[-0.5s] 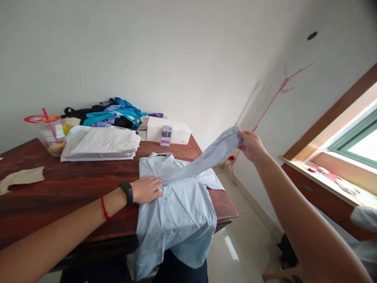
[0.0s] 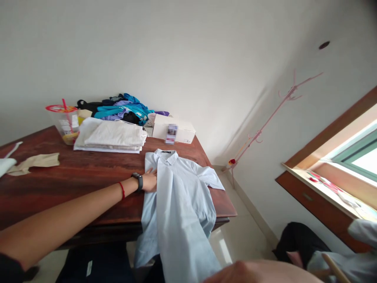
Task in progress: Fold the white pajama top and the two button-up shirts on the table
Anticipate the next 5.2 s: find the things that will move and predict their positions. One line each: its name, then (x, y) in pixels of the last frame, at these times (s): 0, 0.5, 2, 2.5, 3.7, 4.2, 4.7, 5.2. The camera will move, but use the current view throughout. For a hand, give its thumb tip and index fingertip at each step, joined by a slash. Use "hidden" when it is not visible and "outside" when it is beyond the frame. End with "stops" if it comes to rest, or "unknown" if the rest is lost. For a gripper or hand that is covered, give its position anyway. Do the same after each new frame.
light blue button-up shirt: (178, 200) (178, 200) (177, 200) (176, 201) (176, 199) (162, 199) (163, 190) (157, 192)
left hand: (158, 188)/(165, 183) (161, 165)/(162, 164) (160, 230)/(165, 215) (156, 274)/(166, 273) (140, 256)/(143, 250) (98, 242)/(105, 237) (87, 210)/(84, 218) (130, 179)/(122, 185)

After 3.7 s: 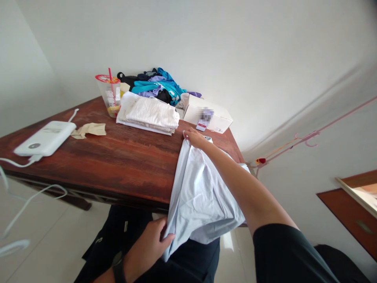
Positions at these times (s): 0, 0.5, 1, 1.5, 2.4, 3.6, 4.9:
light blue button-up shirt: (205, 189) (191, 186) (192, 177) (187, 178) stops
left hand: (172, 233)/(174, 228) (140, 213)/(143, 207) (132, 183)/(129, 188) (165, 160)/(157, 164) (149, 185)/(148, 177) (175, 150)/(177, 145) (174, 141)/(171, 135)
right hand: (188, 138)/(184, 139) (188, 129)/(184, 129) (180, 134)/(178, 132) (183, 144)/(182, 139) (179, 149)/(178, 139) (179, 149)/(178, 140) (174, 161)/(169, 150)

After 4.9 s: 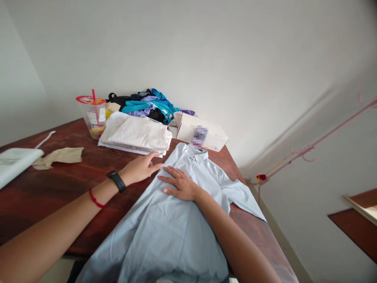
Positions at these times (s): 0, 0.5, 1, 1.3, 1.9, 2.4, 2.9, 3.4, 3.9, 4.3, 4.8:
light blue button-up shirt: (186, 212) (186, 212) (186, 212) (186, 212) (186, 212) (183, 204) (183, 202) (183, 201) (184, 202) (187, 201) (187, 202)
left hand: (164, 167)/(161, 158) (170, 181)/(171, 179) (169, 183)/(171, 178) (170, 181)/(174, 169) (175, 185)/(175, 169) (186, 162)/(185, 152) (190, 154)/(189, 146) (187, 145)/(185, 143) (184, 144)/(183, 142) (184, 150)/(187, 144) (179, 159)/(183, 145)
right hand: (164, 192)/(159, 177) (162, 198)/(160, 178) (163, 195)/(160, 177) (168, 184)/(162, 173) (193, 167)/(190, 168) (194, 166)/(190, 161) (181, 169)/(185, 158) (180, 169)/(185, 160) (180, 169)/(182, 158) (193, 163)/(191, 158) (189, 155)/(189, 158)

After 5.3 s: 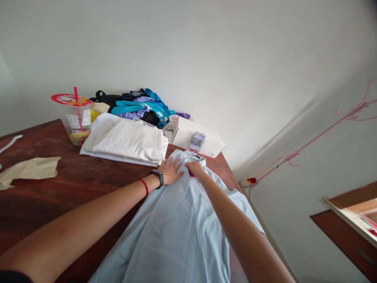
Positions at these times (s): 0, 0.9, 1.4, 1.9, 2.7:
left hand: (184, 172)/(183, 164) (183, 168)/(184, 158) (184, 162)/(187, 155) unknown

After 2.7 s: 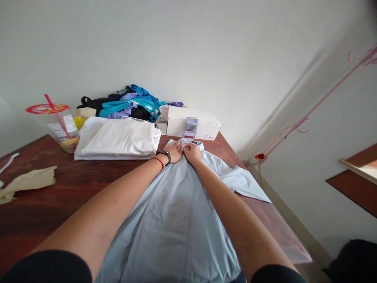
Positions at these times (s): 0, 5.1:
right hand: (185, 149)/(184, 149) (199, 183)/(199, 183)

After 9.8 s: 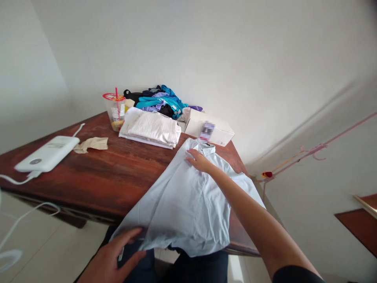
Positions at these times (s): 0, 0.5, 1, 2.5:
left hand: (144, 250)/(142, 230) (153, 248)/(149, 252) (143, 246)/(140, 246) (205, 190)/(206, 175)

